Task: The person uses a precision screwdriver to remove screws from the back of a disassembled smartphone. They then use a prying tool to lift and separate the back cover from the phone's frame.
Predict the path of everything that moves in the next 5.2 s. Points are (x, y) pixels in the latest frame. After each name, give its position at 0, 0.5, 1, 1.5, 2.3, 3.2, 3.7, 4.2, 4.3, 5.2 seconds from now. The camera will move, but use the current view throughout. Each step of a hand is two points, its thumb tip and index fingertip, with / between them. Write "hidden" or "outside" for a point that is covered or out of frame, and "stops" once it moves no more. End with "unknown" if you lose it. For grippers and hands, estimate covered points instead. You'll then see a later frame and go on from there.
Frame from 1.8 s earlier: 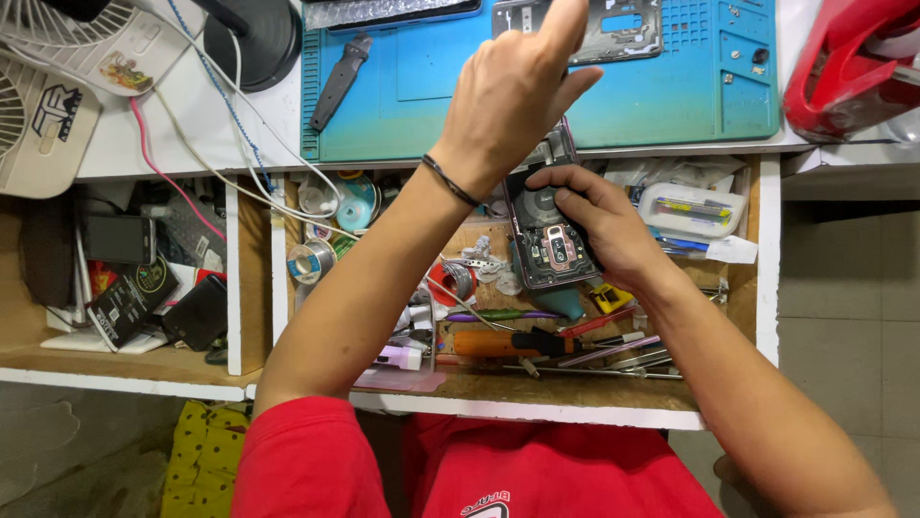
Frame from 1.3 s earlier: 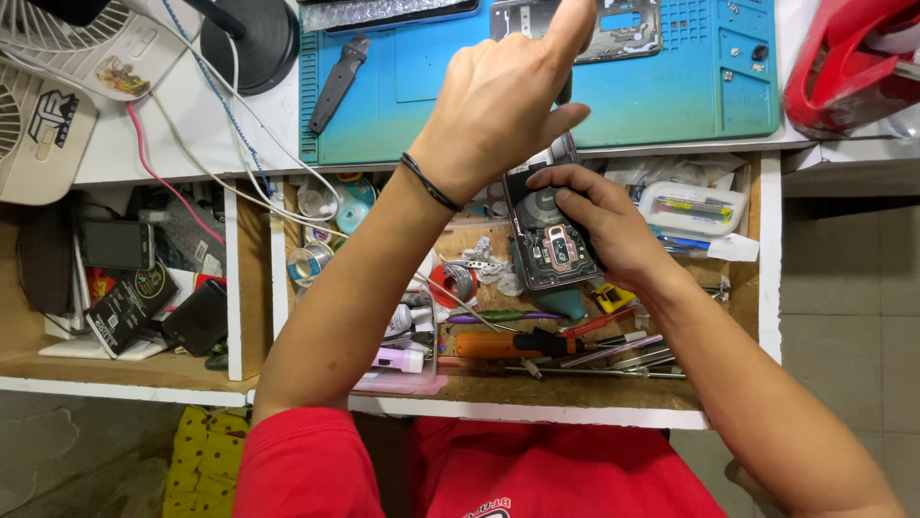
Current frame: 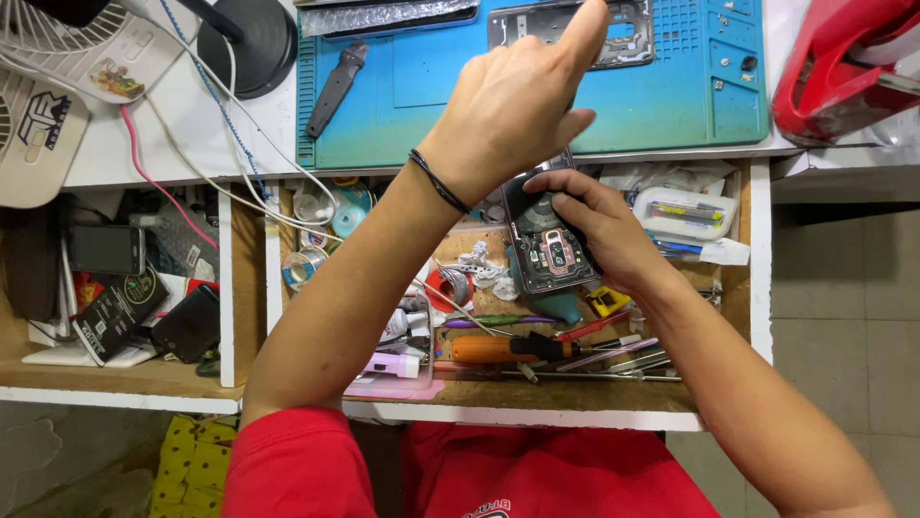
black precision screwdriver: hidden (569, 76) (463, 119) (479, 121) (472, 123) (462, 125) (533, 136) (511, 97) (519, 103) (484, 96)
left hand: (580, 116)/(581, 40) (562, 89)/(593, 51) (479, 124)/(458, 87) (498, 126)/(485, 88) (493, 127)/(480, 93) (486, 118)/(459, 92) (516, 157)/(531, 134) (529, 119)/(529, 78) (518, 126)/(546, 79) (507, 102)/(486, 68)

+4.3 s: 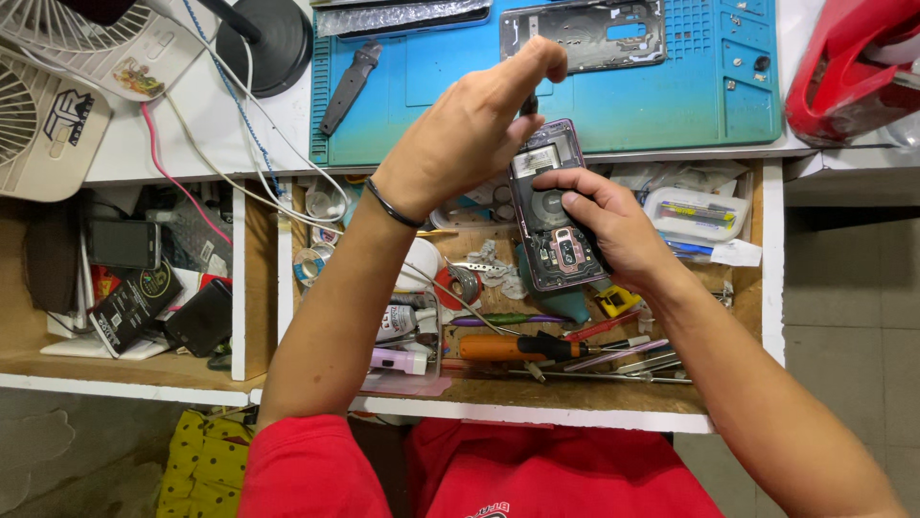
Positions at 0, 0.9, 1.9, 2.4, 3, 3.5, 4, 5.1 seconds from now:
black precision screwdriver: (529, 102) (495, 96) (512, 101) (517, 104) (519, 108) (518, 107) (510, 105) (480, 106)
left hand: (528, 126)/(557, 78) (517, 102)/(497, 69) (531, 124)/(518, 74) (532, 113)/(519, 85) (535, 132)/(521, 75) (530, 127)/(509, 88) (522, 140)/(505, 75) (504, 114)/(485, 89)

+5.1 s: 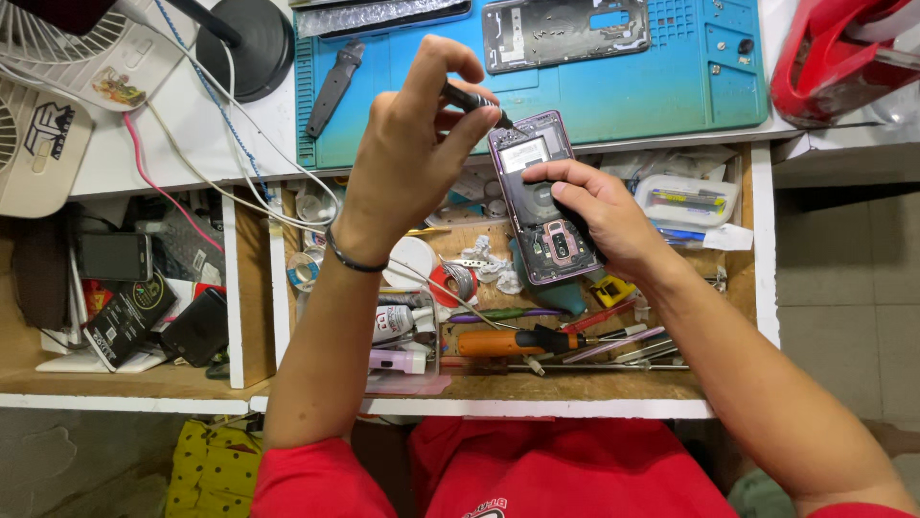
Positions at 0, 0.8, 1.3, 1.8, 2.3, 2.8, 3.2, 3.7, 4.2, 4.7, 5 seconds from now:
black precision screwdriver: (469, 101) (504, 103) (496, 98) (512, 101) (518, 78) (542, 106) (519, 80) (533, 87) (531, 89) (527, 82) (523, 56)
left hand: (493, 109)/(473, 83) (509, 113)/(520, 59) (506, 105)/(503, 60) (506, 117)/(523, 70) (546, 86)/(521, 48) (523, 126)/(579, 78) (550, 86)/(527, 42) (566, 119)/(543, 55) (551, 110)/(526, 51) (548, 96)/(530, 45) (541, 28)/outside
right hand: (552, 193)/(526, 180) (553, 192)/(527, 176) (552, 195)/(526, 179) (551, 192)/(527, 176) (551, 194)/(527, 176) (556, 193)/(556, 121) (589, 172)/(579, 112) (586, 167)/(581, 110) (582, 171)/(582, 111) (577, 174)/(581, 110) (578, 180)/(583, 111)

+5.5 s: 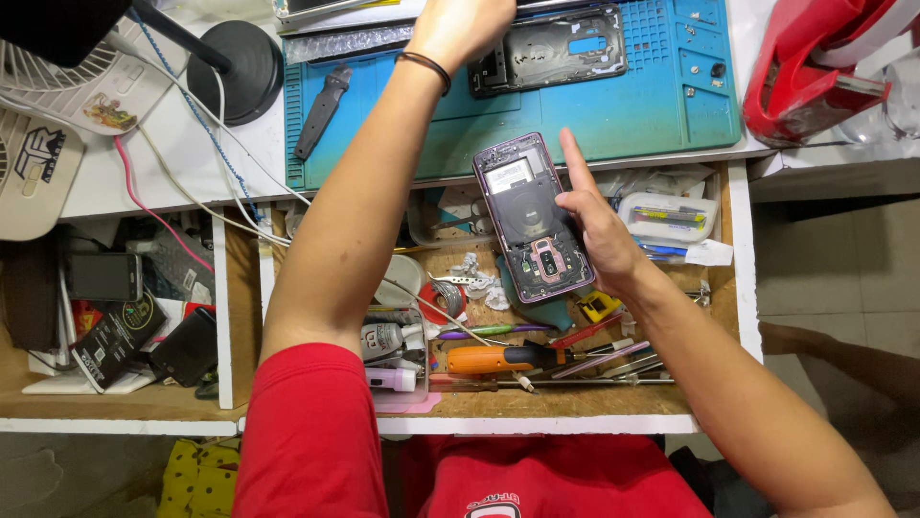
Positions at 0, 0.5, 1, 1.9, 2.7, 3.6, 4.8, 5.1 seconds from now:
black precision screwdriver: (500, 52) (500, 28) (501, 9) (449, 43) (424, 124) (384, 155) (531, 153) (490, 58)
right hand: (561, 197)/(563, 131) (562, 203)/(562, 137) (559, 202)/(561, 137) (559, 198)/(562, 133) (537, 219)/(510, 213) (538, 218)/(525, 221) stops

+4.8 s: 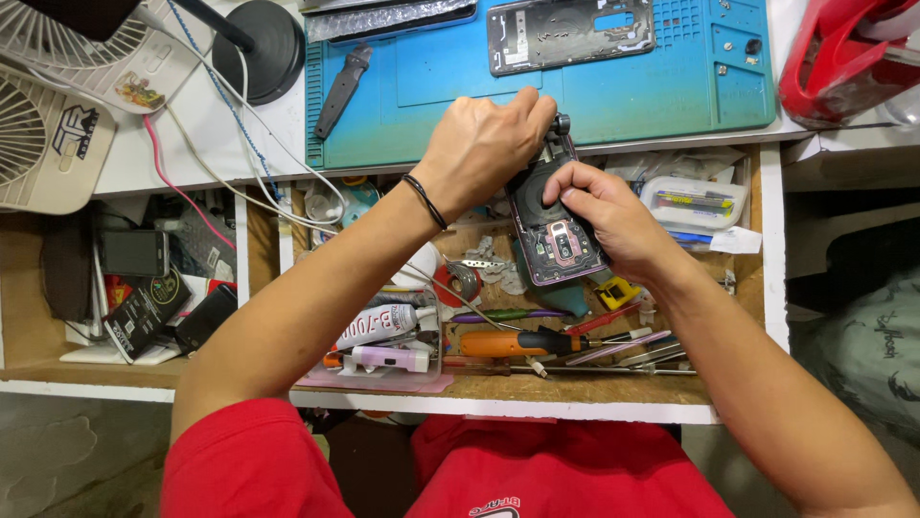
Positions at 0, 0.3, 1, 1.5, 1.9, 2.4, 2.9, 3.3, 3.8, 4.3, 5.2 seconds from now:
purple smartphone with exposed internals: (551, 203) (550, 199) (546, 198) (552, 199) (550, 197) (550, 196) (554, 197) (554, 201) (555, 201) (552, 196) (560, 183)
black precision screwdriver: (555, 131) (515, 32) (406, 58) (516, 79) (555, 113) (578, 119) (583, 115) (561, 69) (531, 14) (443, 50) (478, 218)
left hand: (518, 112)/(526, 126) (514, 53)/(496, 52) (425, 55)/(415, 40) (535, 78)/(511, 42) (557, 122)/(533, 114) (550, 109)/(548, 119) (553, 107)/(550, 116) (554, 75)/(539, 75) (523, 32)/(506, 23) (481, 52)/(469, 79) (509, 206)/(485, 230)
right hand: (559, 198)/(551, 201) (561, 197)/(552, 201) (559, 197)/(552, 201) (558, 194)/(553, 196) (557, 193)/(553, 197) (555, 192)/(554, 193) (559, 196)/(546, 189) (559, 193)/(553, 189) (562, 194)/(552, 191) (560, 192)/(548, 187) (579, 184)/(571, 180)

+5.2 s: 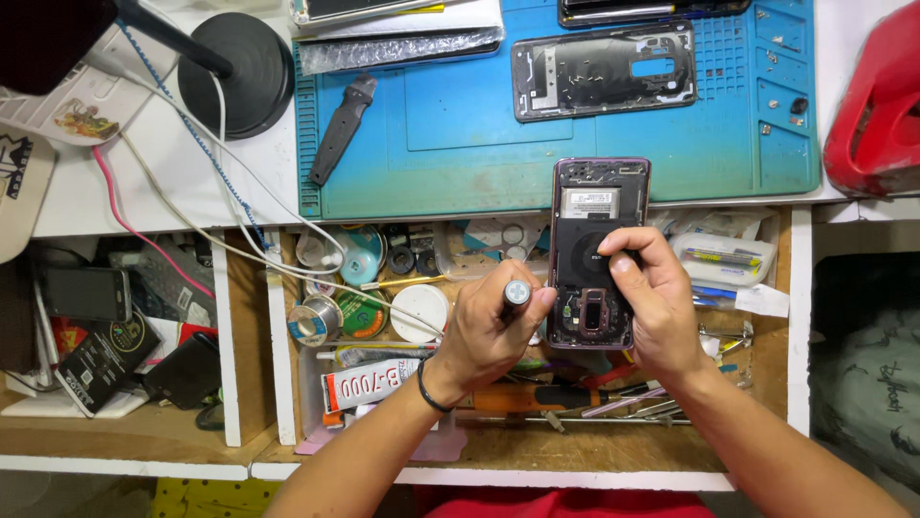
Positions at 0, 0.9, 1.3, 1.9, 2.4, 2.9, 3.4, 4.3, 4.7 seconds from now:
black precision screwdriver: (513, 301) (574, 169) (567, 79) (439, 150) (500, 169) (506, 172) (544, 176) (573, 146) (566, 147)
left hand: (550, 290)/(521, 312) (581, 183)/(581, 170) (576, 91)/(571, 102) (438, 148)/(398, 105) (498, 169)/(464, 136) (507, 168)/(478, 140) (551, 183)/(548, 151) (583, 159)/(591, 141) (584, 165)/(583, 139)
right hand: (619, 258)/(608, 250) (615, 254)/(596, 241) (610, 250)/(600, 241) (605, 247)/(596, 246) (602, 261)/(584, 236) stops

